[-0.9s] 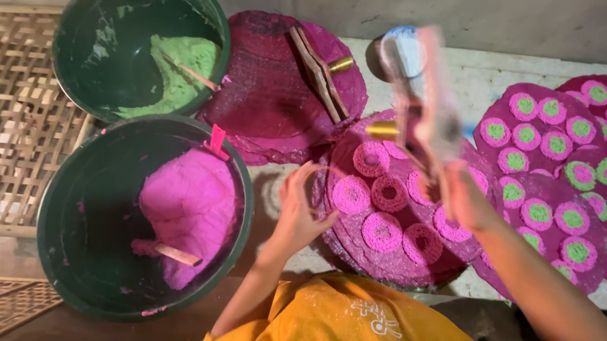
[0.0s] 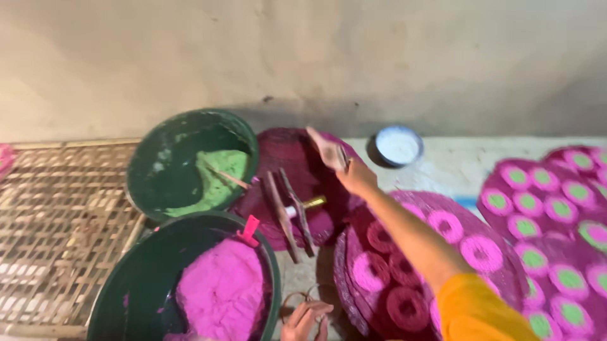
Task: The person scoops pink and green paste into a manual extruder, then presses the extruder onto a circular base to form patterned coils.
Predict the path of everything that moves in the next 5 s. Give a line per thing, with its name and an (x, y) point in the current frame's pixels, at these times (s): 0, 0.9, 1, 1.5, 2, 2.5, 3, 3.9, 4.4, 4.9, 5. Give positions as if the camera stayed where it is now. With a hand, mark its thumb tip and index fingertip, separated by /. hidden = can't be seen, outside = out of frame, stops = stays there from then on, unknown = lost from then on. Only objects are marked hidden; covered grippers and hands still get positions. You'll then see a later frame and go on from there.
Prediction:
wooden extruder with brass nozzle and green paste: (330, 153) (243, 234) (228, 248) outside (143, 297) (163, 327) (151, 325) (80, 303) (86, 311) (62, 313) (76, 305)
wooden stick spatula with green paste: (228, 176) (228, 176) (228, 176) (228, 176) (238, 164) (226, 192) (224, 205) (165, 272) (157, 295) (148, 290) (146, 294)
left hand: (324, 320)/(324, 306) outside/(308, 320) outside/(285, 319) outside (153, 308)/(152, 304) (170, 330)/(166, 331) (162, 326)/(158, 326) (152, 300)/(136, 273) (147, 306)/(133, 281) (136, 304)/(107, 272) (146, 297)/(122, 264)
right hand: (341, 175)/(350, 162) outside outside (229, 265)/(206, 266) (240, 167)/(237, 158) (235, 192)/(232, 190) (218, 206)/(219, 207) (171, 276)/(176, 268) (171, 298)/(167, 287) (163, 293)/(161, 283) (153, 299)/(152, 289)

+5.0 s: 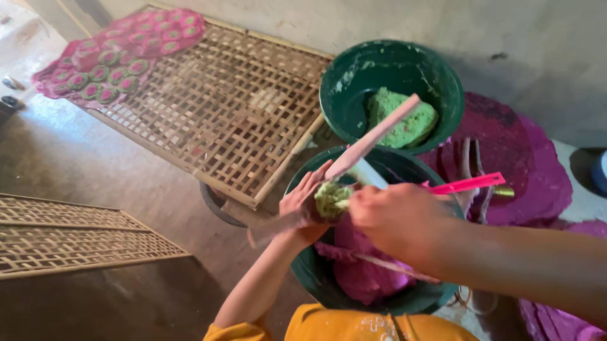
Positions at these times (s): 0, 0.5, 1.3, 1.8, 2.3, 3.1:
wooden extruder with brass nozzle and green paste: (327, 191) (311, 183) (298, 155) (301, 143) (384, 171) outside
wooden stick spatula with green paste: (344, 203) (347, 184) (330, 187) (343, 181) (389, 180) (531, 178)
left hand: (340, 205)/(329, 163) (325, 200)/(314, 168) (313, 153)/(290, 137) (312, 148)/(294, 132) (372, 212)/(381, 190) outside
right hand: (375, 215)/(371, 204) (403, 203)/(399, 191) (366, 219)/(345, 185) (376, 198)/(362, 175) (438, 136)/(422, 74) outside

